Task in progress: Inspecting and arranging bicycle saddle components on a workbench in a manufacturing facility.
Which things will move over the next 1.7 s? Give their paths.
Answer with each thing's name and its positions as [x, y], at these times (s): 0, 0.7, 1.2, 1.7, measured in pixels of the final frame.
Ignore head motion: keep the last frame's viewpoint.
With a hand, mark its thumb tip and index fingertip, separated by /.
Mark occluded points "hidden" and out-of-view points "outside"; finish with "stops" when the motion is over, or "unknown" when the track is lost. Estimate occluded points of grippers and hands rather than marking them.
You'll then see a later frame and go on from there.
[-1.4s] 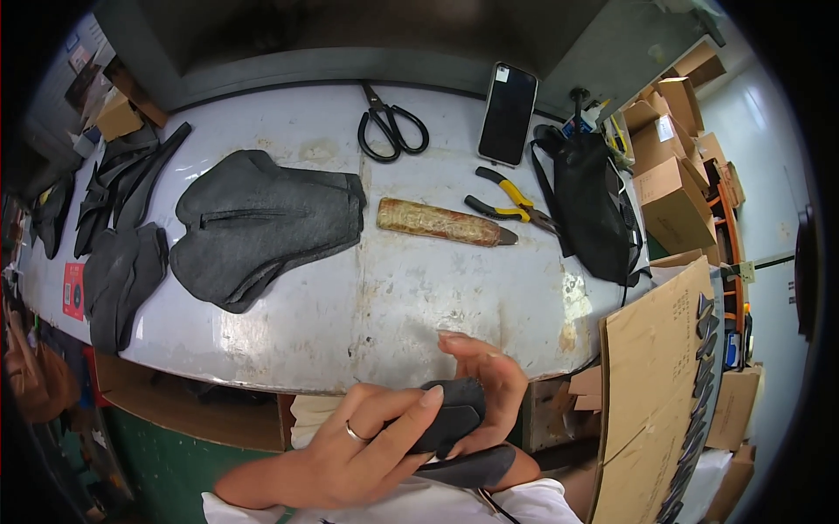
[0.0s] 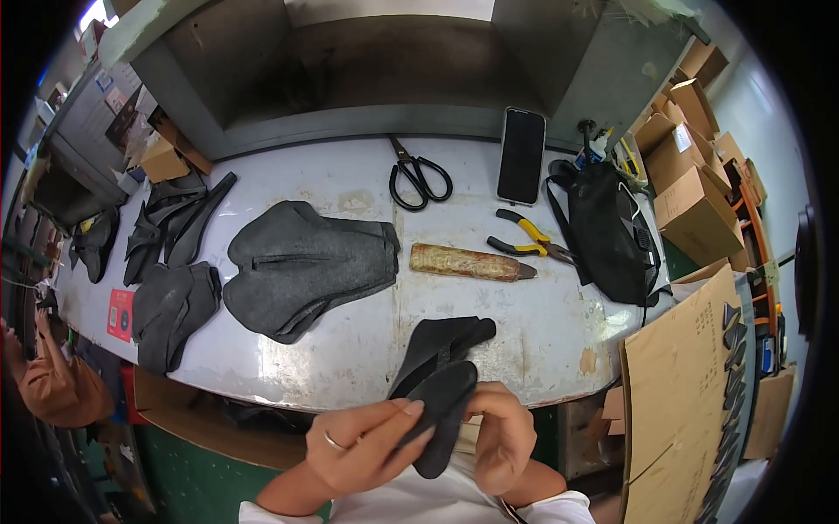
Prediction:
black leather piece with long flaps: [439, 386] [463, 442] [447, 376] [468, 391]
left hand: [420, 426]/[412, 405] [318, 440]/[306, 413] [315, 439]/[329, 413] [399, 474]/[421, 413]
right hand: [459, 437]/[467, 401] [471, 443]/[480, 439] [523, 425]/[484, 407] [467, 409]/[461, 391]

